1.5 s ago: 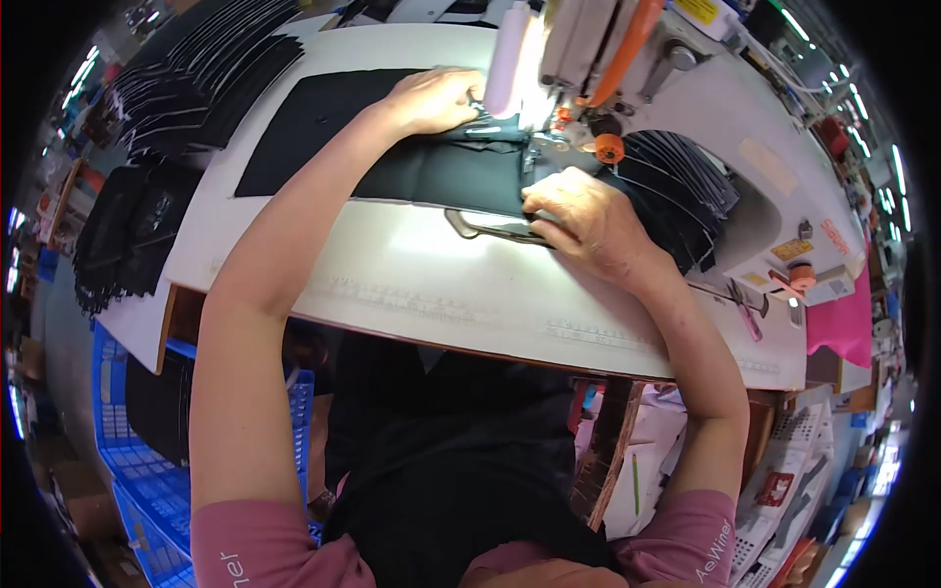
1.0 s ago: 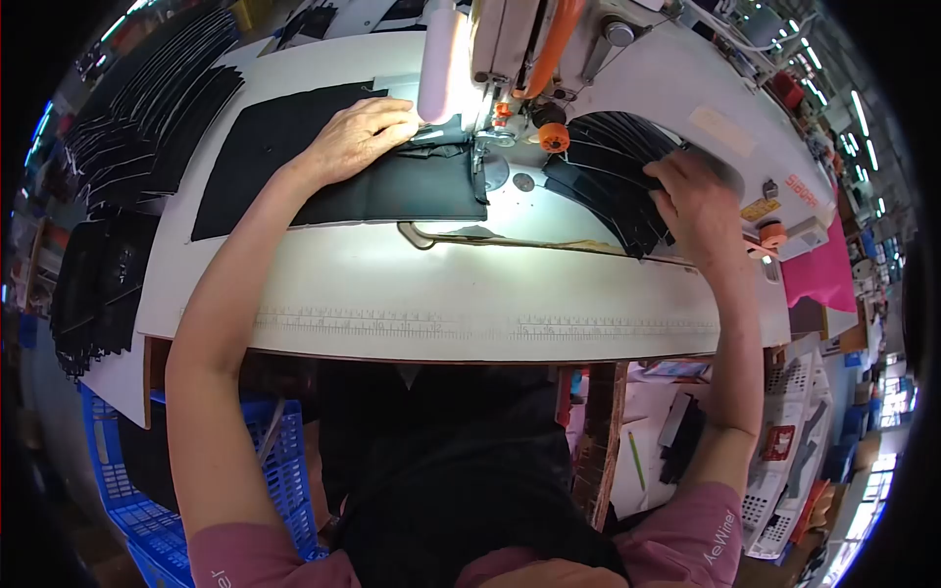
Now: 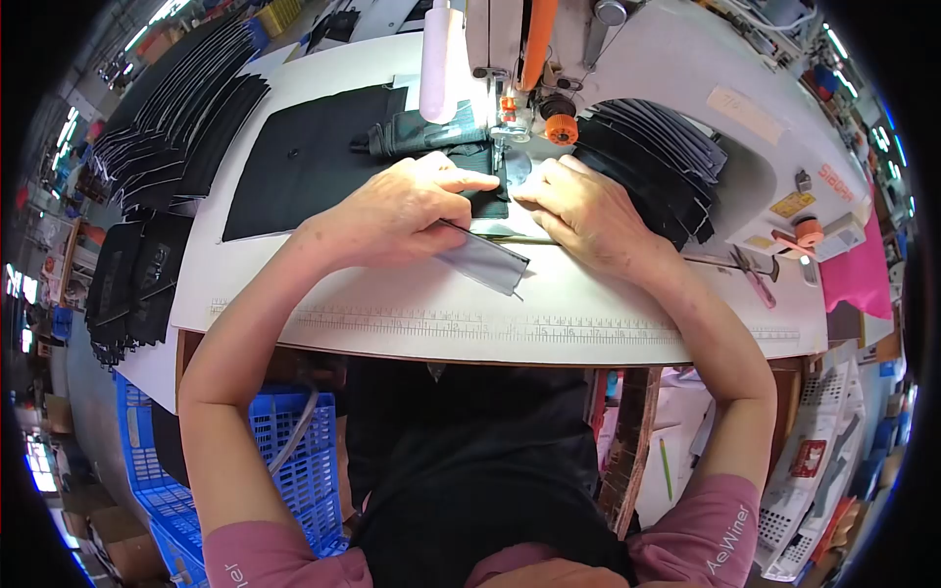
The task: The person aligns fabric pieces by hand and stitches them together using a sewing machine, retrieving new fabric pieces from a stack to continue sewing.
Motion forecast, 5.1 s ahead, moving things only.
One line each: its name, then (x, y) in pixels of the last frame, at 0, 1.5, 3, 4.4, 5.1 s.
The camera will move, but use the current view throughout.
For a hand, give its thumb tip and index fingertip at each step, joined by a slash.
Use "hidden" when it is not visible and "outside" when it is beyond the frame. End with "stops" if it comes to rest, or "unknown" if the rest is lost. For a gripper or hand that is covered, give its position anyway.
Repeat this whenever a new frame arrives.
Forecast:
black pouch panel with gray lining: (360, 159) (358, 158) (352, 144) (352, 126) (353, 127)
small gray fabric strip: (479, 259) (441, 197) (434, 169) (431, 151) (433, 157)
left hand: (451, 231)/(439, 226) (455, 199)/(488, 183) (471, 183)/(481, 172) (464, 166)/(475, 162) (465, 163)/(474, 162)
right hand: (540, 209)/(525, 196) (536, 216)/(516, 195) (769, 266)/(771, 229) (546, 189)/(513, 164) (543, 189)/(512, 165)

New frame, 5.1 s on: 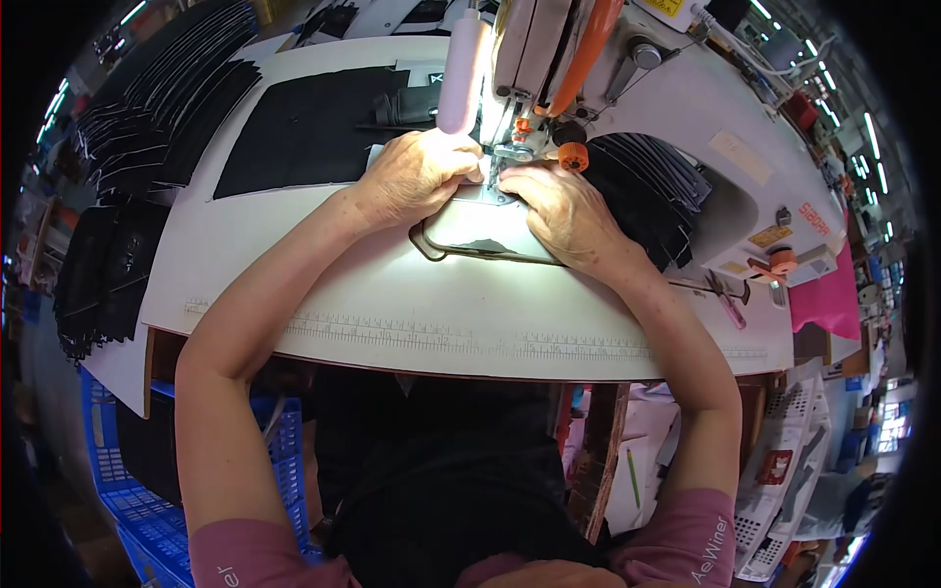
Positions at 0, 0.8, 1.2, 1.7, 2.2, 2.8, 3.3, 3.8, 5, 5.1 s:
black pouch panel with gray lining: (353, 128) (291, 127) (380, 291) (410, 335) (412, 327) (379, 339) (386, 332) (382, 310) (382, 283) (382, 284)
small gray fabric strip: (429, 166) hidden hidden (258, 376) (263, 375) (269, 448) (396, 425) (400, 407) (405, 375) (407, 370)
left hand: (461, 176)/(470, 175) (344, 114)/(338, 105) (317, 199)/(305, 187) (335, 267)/(339, 221) (334, 241)/(336, 207) (384, 234)/(374, 211) (454, 283)/(466, 233) (463, 267)/(471, 220) (474, 244)/(482, 197) (477, 243)/(479, 198)
right hand: (535, 207)/(506, 181) (499, 230)/(494, 221) (434, 392)/(425, 377) (577, 388)/(568, 363) (575, 376)/(568, 353) (511, 335)/(497, 317) (485, 329)/(487, 322) (489, 313)/(490, 308) (717, 315)/(728, 281) (718, 311)/(730, 275)

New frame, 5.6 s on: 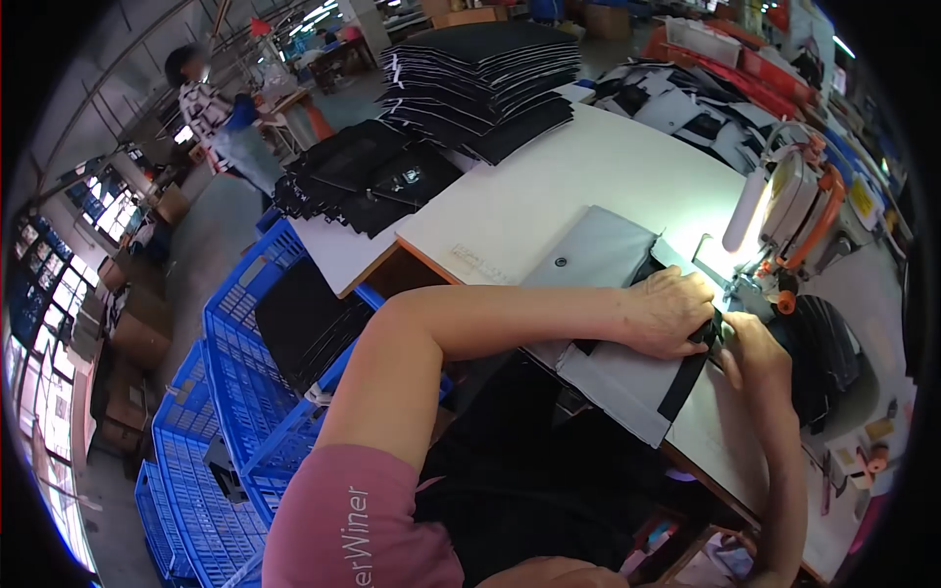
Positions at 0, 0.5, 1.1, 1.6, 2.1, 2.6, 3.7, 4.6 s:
small gray fabric strip: (610, 397) (592, 406) (590, 407) (600, 409) (608, 405) (606, 404) (626, 400) (625, 396)
left hand: (697, 346)/(694, 320) (694, 358)/(700, 330) (706, 287)/(704, 281) (710, 277)/(711, 276) (674, 380)/(710, 336) (676, 374)/(709, 321) (694, 344)/(715, 308) (692, 341)/(710, 305)
right hand: (730, 354)/(727, 325) (730, 333)/(727, 319) (728, 340)/(729, 325) (729, 334)/(724, 313) (732, 335)/(722, 311) (734, 333)/(725, 309) (732, 333)/(730, 313) (823, 475)/(836, 454)

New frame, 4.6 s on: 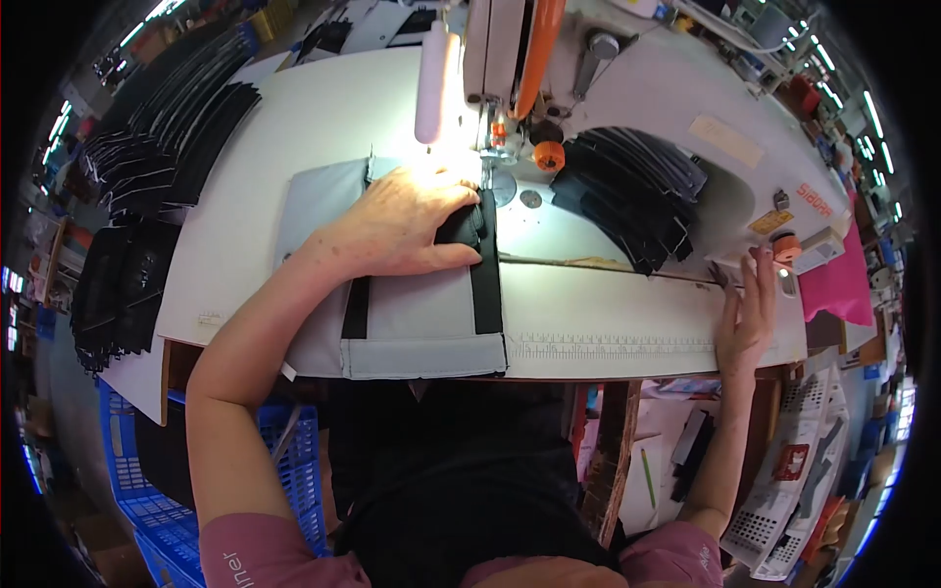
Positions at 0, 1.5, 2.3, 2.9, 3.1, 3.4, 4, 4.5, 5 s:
black pouch panel with gray lining: (394, 268) (401, 266) (390, 232) (388, 193) (385, 190) (386, 188) (381, 170) (371, 166) (382, 187)
small gray fabric strip: (425, 356) (428, 357) (424, 313) (438, 255) (417, 252) (446, 196) (445, 181) (427, 206) (432, 257)
left hand: (464, 255)/(465, 203) (450, 277)/(480, 259) (459, 238)/(475, 226) (458, 239)/(475, 225) (443, 308)/(462, 293) (452, 298)/(465, 268) (466, 225)/(448, 220) (425, 162)/(432, 138) (439, 282)/(445, 267)
right hand: (723, 292)/(726, 266) (514, 339)/(496, 318) (516, 304)/(492, 283) (510, 259)/(496, 233) (491, 261)/(486, 239) (510, 232)/(515, 230) (519, 221)/(522, 226) (509, 249)/(509, 246) (509, 265)/(497, 260)

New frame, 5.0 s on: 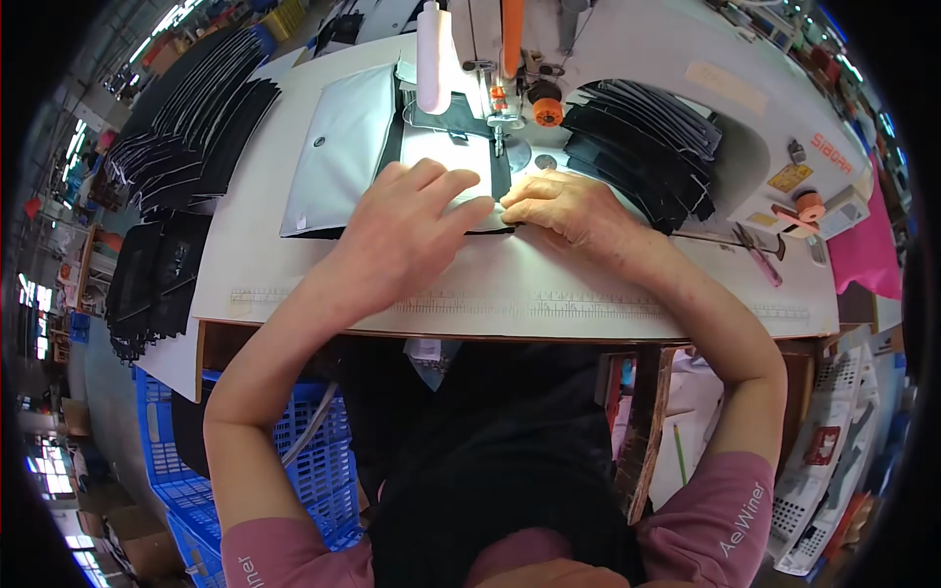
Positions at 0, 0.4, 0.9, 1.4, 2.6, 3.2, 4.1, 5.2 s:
black pouch panel with gray lining: (397, 159) (395, 158) (394, 135) (391, 126) (390, 105) (402, 100) outside hidden
left hand: (455, 244)/(461, 229) (469, 237)/(477, 227) (469, 209)/(476, 203) (469, 183)/(472, 179) (463, 160)/(478, 153) (390, 115)/(399, 94) outside (144, 162)/(135, 152)
right hand: (526, 226)/(513, 221) (529, 234)/(513, 222) (533, 205)/(508, 189) (533, 188)/(500, 170) (541, 205)/(514, 181) (538, 205)/(516, 183) (527, 214)/(518, 198) (509, 274)/(498, 253)

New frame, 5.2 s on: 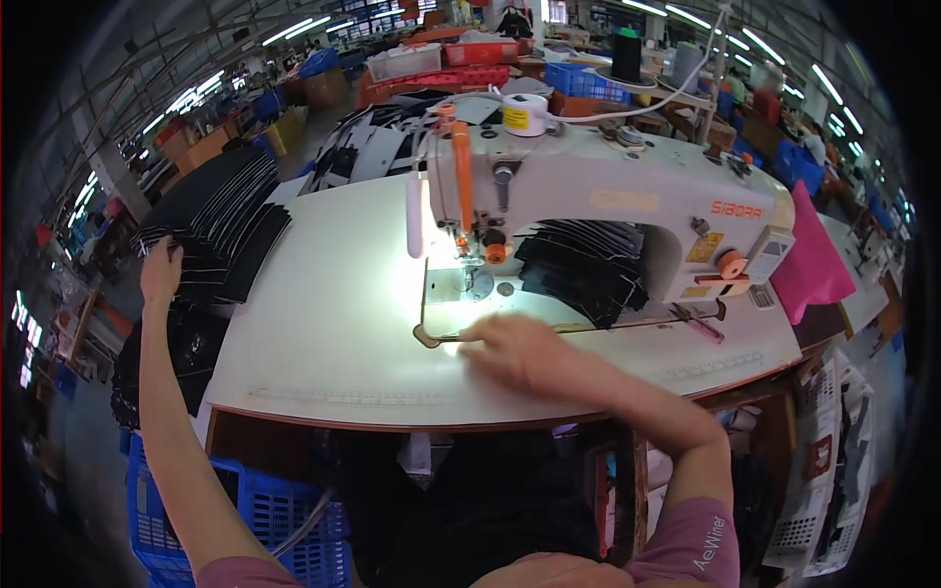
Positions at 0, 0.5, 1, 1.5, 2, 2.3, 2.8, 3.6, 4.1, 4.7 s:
black fabric panel with two snaps: (213, 184) (213, 184) (205, 188) (220, 205) (350, 337) (353, 341) (356, 354) (373, 373) (376, 393) (379, 392)
gray and black flap with velcro patch: hidden hidden hidden hidden (138, 363) (138, 363) (130, 366) (320, 379) (326, 399) (353, 395)
left hand: (173, 252)/(165, 240) (187, 219)/(180, 206) (195, 225)/(187, 221) (229, 255)/(224, 256) (219, 366)/(218, 359) (137, 395)/(142, 412) (133, 384)/(137, 397) (331, 295)/(326, 283) (337, 324)/(328, 317) (368, 315)/(356, 318)
right hand: (478, 375)/(469, 360) (451, 511)/(453, 514) (445, 524)/(450, 526) (464, 510)/(456, 507) (425, 426)/(389, 402) (426, 429)/(397, 410) (456, 427)/(423, 411) (474, 396)/(449, 375) (485, 414)/(462, 391) (488, 404)/(468, 388)

